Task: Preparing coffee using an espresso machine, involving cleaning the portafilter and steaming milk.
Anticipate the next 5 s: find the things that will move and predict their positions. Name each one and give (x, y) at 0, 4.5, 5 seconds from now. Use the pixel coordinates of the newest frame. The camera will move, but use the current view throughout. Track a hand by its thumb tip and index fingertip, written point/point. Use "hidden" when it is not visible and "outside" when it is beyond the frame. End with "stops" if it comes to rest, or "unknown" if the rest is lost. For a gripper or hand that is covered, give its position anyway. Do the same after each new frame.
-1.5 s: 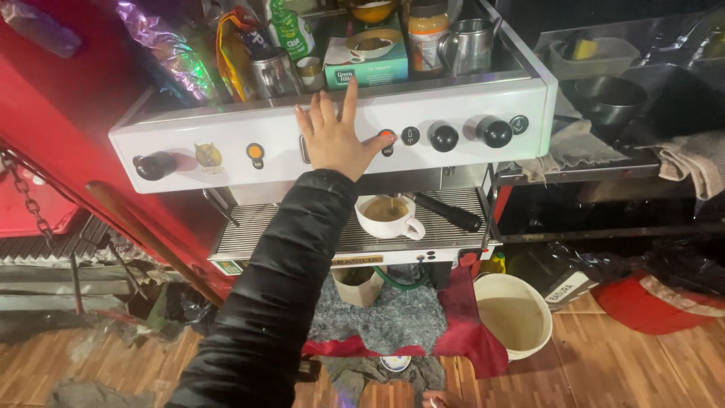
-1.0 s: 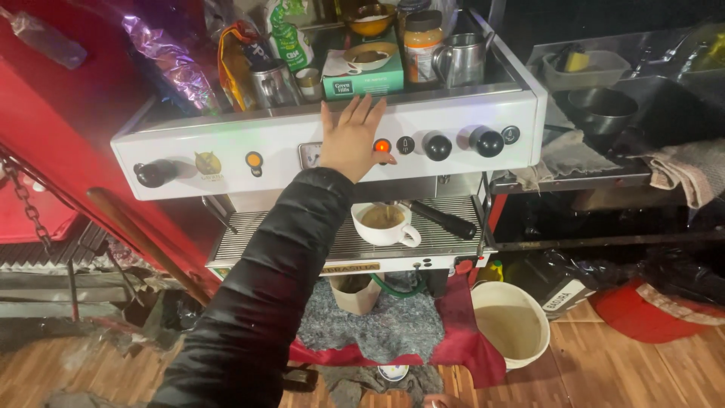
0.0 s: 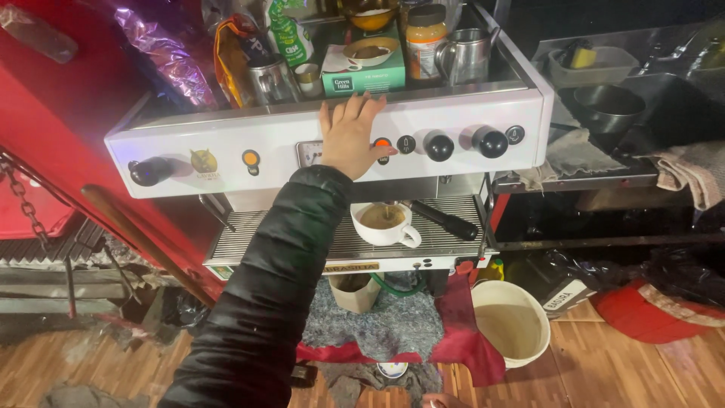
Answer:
stainless steel pitcher with long spout: (468, 56) (468, 56) outside
left hand: (392, 154)/(381, 98) (455, 28)/(444, 51) outside

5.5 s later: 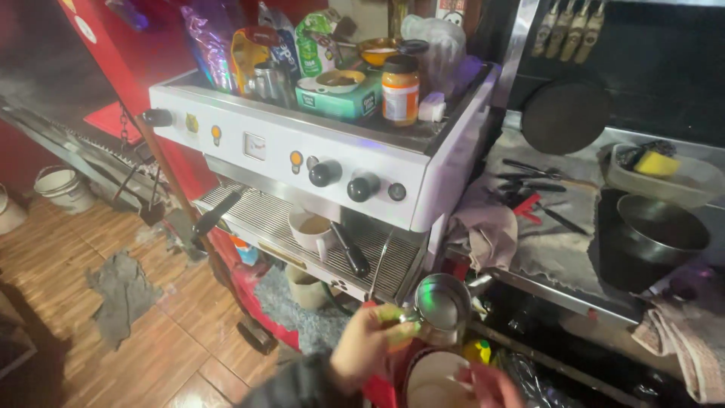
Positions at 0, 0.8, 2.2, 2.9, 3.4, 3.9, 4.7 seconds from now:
stainless steel pitcher with long spout: (441, 308) (402, 272) (382, 254) (378, 242) (381, 242) stops
black espresso machine knob: (323, 173) (323, 173) (333, 194) (336, 185) stops
left hand: (412, 326)/(414, 327) (408, 339)/(400, 308) (343, 208)/(330, 179) (327, 202)/(328, 172) (345, 198)/(322, 189) (338, 202)/(334, 176) (337, 200)/(330, 188)
right hand: (473, 375)/(470, 361) (403, 298)/(409, 278) (391, 277)/(398, 270) (397, 271)/(401, 268) (396, 269)/(400, 264) (400, 273)/(404, 268) (411, 280)/(412, 276)

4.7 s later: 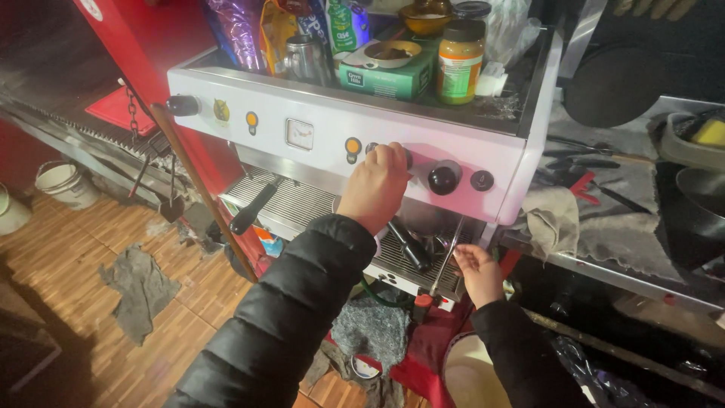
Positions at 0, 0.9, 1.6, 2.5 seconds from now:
left hand: (400, 174)/(394, 162) (408, 178)/(392, 157) (411, 153)/(389, 171) (396, 178)/(385, 160)
right hand: (457, 253)/(457, 248) (461, 255)/(458, 252) (441, 249)/(443, 245) (437, 247)/(442, 245)

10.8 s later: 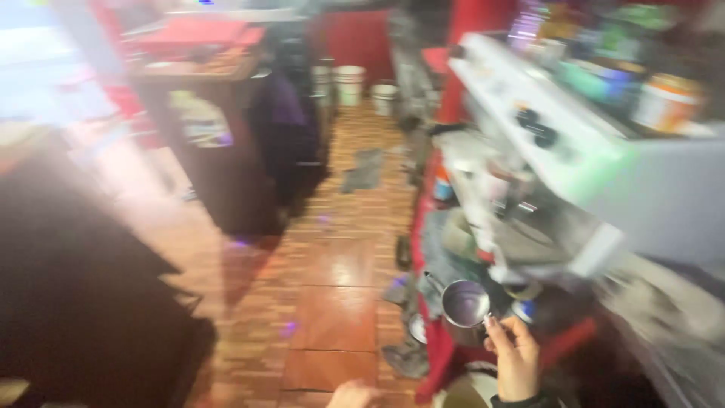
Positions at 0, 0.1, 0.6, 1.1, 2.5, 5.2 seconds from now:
stainless steel pitcher with long spout: (466, 312) (422, 303) (285, 318) (84, 376) outside outside
right hand: (489, 324)/(494, 336) (452, 306)/(456, 313) (309, 275)/(310, 283) (132, 309)/(123, 327) outside unknown

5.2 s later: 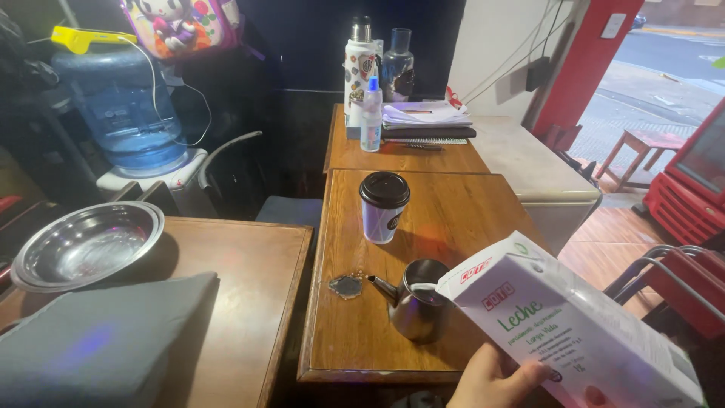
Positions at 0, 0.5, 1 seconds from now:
white milk carton: (557, 329) (566, 299) (561, 269)
left hand: (541, 368)/(534, 331) (472, 347)/(473, 327) (467, 257)/(479, 195)

